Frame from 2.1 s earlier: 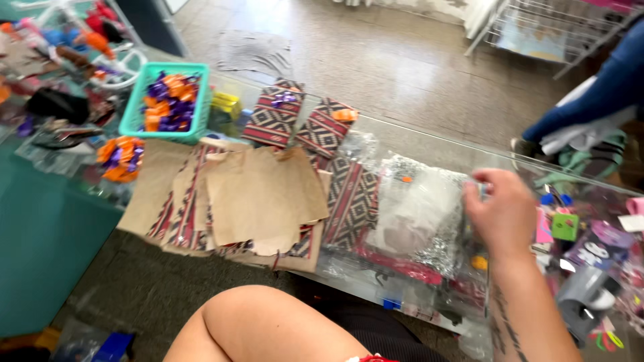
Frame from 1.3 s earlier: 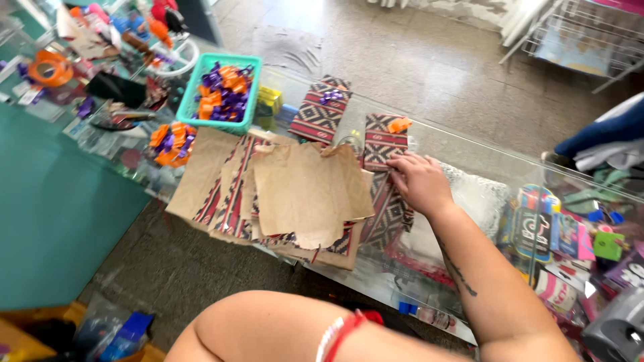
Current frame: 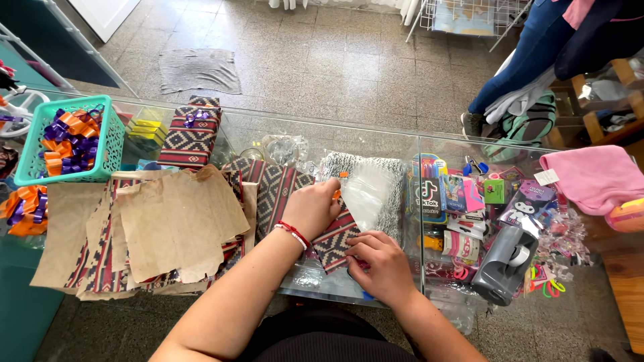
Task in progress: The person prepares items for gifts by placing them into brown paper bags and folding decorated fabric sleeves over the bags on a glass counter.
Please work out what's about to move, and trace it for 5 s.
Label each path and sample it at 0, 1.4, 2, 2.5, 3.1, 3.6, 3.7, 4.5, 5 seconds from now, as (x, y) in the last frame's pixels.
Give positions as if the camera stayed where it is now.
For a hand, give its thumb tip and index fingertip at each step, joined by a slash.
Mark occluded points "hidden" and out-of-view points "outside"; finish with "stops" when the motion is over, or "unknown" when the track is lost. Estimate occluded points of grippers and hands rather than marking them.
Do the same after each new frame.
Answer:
patterned wrapping paper with brown backing: (331, 236) (337, 242) (329, 230) (331, 226) (338, 225) (320, 225) (334, 224) (351, 224) (349, 234)
orange ribbon bow: (337, 193) hidden (323, 177) (13, 203) (29, 193) hidden hidden hidden hidden
left hand: (332, 202)/(333, 195) (342, 203)/(349, 196) (312, 176)/(320, 162) (10, 211)/(10, 207) outside/(0, 188) (172, 184)/(179, 177) (241, 216)/(242, 209) (357, 264)/(361, 228) (339, 254)/(340, 209)
right hand: (350, 257)/(347, 256) (351, 255)/(350, 254) (350, 256)/(348, 255) (352, 246)/(352, 245) (357, 246)/(360, 243) (328, 260)/(335, 223) (345, 254)/(349, 226) (375, 268)/(375, 244) (367, 264)/(366, 256)

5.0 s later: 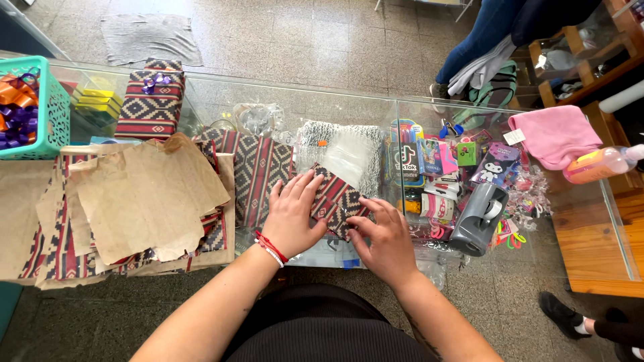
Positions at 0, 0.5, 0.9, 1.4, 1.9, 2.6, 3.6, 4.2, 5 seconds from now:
left hand: (323, 223)/(322, 177) (326, 225)/(325, 186) (305, 208)/(314, 183) (291, 206)/(309, 180) (296, 207)/(313, 184) (314, 216)/(320, 192) (319, 214)/(321, 204) (321, 210)/(318, 207) (319, 207)/(316, 207)
right hand: (352, 230)/(350, 223) (355, 224)/(360, 204) (327, 238)/(329, 220) (308, 244)/(316, 215) (311, 243)/(329, 217) (310, 249)/(326, 223) (326, 236)/(353, 215) (319, 247)/(331, 223) (306, 254)/(324, 215)

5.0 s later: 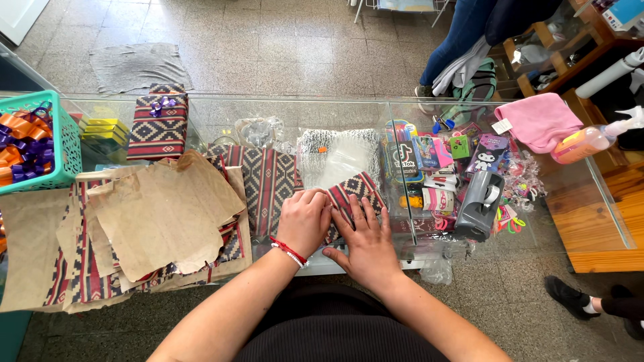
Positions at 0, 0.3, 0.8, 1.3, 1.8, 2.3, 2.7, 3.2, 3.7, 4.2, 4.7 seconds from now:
patterned wrapping paper with brown backing: (347, 205) (348, 206) (349, 206) (350, 205) (352, 202) (352, 203) (351, 206) (341, 189) (338, 186) (341, 190) (348, 190)
left hand: (328, 207)/(325, 207) (330, 210)/(329, 206) (336, 208)/(334, 206) (336, 206)/(333, 201) (341, 203)/(341, 203) (340, 201)/(341, 201) (338, 198)/(338, 194) (324, 218)/(340, 198) (347, 217)/(345, 218) (343, 216)/(342, 217) (360, 213)/(358, 212)
right hand: (320, 253)/(333, 214) (325, 250)/(337, 212) (334, 243)/(342, 211) (337, 240)/(344, 207) (338, 242)/(348, 206) (344, 233)/(360, 201) (338, 238)/(347, 213) (359, 224)/(343, 219) (356, 227)/(351, 224) (346, 230)/(349, 223) (359, 230)/(362, 224)

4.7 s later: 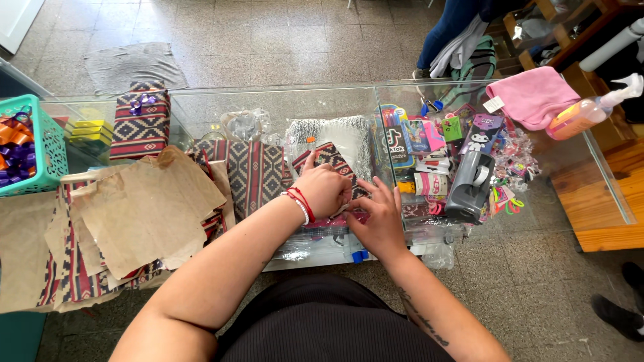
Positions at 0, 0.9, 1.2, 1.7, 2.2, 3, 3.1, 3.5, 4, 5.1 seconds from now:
patterned wrapping paper with brown backing: (332, 178) (321, 180) (335, 178) (336, 177) (333, 178) (330, 182) (329, 183) (329, 185) (90, 206) (171, 219)
small red NEO booklet: hidden (321, 175) (321, 175) (327, 175) (328, 175) (372, 161) (377, 162) (384, 158) (353, 158) (328, 171)
left hand: (345, 201)/(344, 200) (312, 216)/(305, 198) (316, 221)/(294, 188) (322, 203)/(300, 172) (321, 218)/(292, 186) (321, 225)/(289, 184) (324, 228)/(306, 187) (314, 219)/(306, 219) outside/(3, 204) (136, 223)/(116, 198)
right hand: (345, 218)/(348, 212) (323, 228)/(308, 209) (326, 205)/(331, 174) (329, 200)/(343, 167) (331, 200)/(345, 167) (356, 191)/(398, 142) (362, 184)/(405, 142) (396, 166)/(399, 152) (363, 162)/(365, 152) (171, 240)/(155, 211)

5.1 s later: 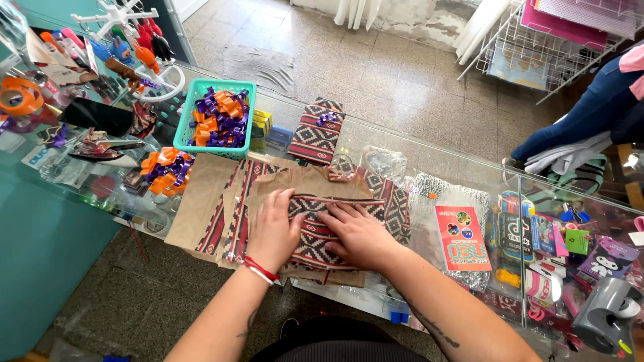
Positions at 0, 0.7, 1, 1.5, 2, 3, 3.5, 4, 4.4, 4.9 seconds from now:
patterned wrapping paper with brown backing: (330, 227) (315, 214) (314, 218) (320, 222) (324, 221) (323, 222) (321, 220) (316, 215) (312, 208) (312, 208)
small red NEO booklet: (463, 238) (463, 238) (463, 238) (463, 238) (463, 238) (463, 238) (463, 238) (463, 234) (485, 266) outside
left hand: (301, 218)/(293, 191) (296, 241)/(294, 195) (297, 227)/(292, 194) (325, 237)/(309, 200) (330, 244)/(310, 200) (325, 241)/(300, 194) (328, 241)/(297, 188) (330, 225)/(303, 187) (435, 273)/(441, 245) (504, 303)/(512, 287)
right hand: (326, 247)/(318, 215) (310, 227)/(308, 188) (311, 236)/(317, 188) (323, 227)/(328, 193) (348, 216)/(368, 189) (356, 257)/(373, 215) (368, 263)/(384, 223) (449, 257)/(485, 234) (474, 290)/(519, 268) outside

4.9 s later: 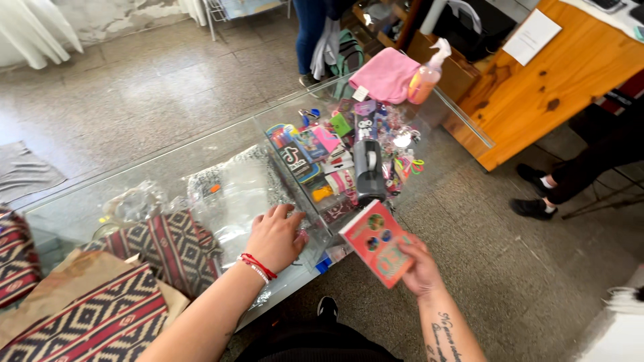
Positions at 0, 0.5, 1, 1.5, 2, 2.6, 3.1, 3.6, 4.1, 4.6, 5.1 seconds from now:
small red NEO booklet: (378, 242) (414, 220) (345, 152) (333, 131) (332, 139) stops
flat gift in patterned paper: (14, 259) (14, 259) (14, 259) (14, 259) (14, 259) (14, 259) (1, 248) (122, 201) (260, 216) (257, 224) (258, 225)
purple ribbon bow: outside outside outside outside outside outside outside (121, 188) (257, 207) (253, 211) hidden
left hand: (303, 238)/(304, 218) (318, 218)/(310, 200) (319, 214)/(311, 197) (319, 215)/(310, 197) (317, 216)/(308, 200) (278, 241)/(276, 228) (33, 256)/outside (132, 237)/(16, 211) (255, 235)/(238, 200) (251, 217)/(242, 213) (250, 202)/(246, 200)
right hand: (399, 245)/(400, 235) (429, 228)/(420, 220) (369, 153)/(359, 154) (356, 155)/(347, 157) (368, 180)/(358, 182) (318, 245)/(321, 249) (241, 240)/(244, 239) (238, 243)/(240, 239) (257, 218)/(263, 231) (253, 222)/(269, 237) (250, 223)/(268, 236)

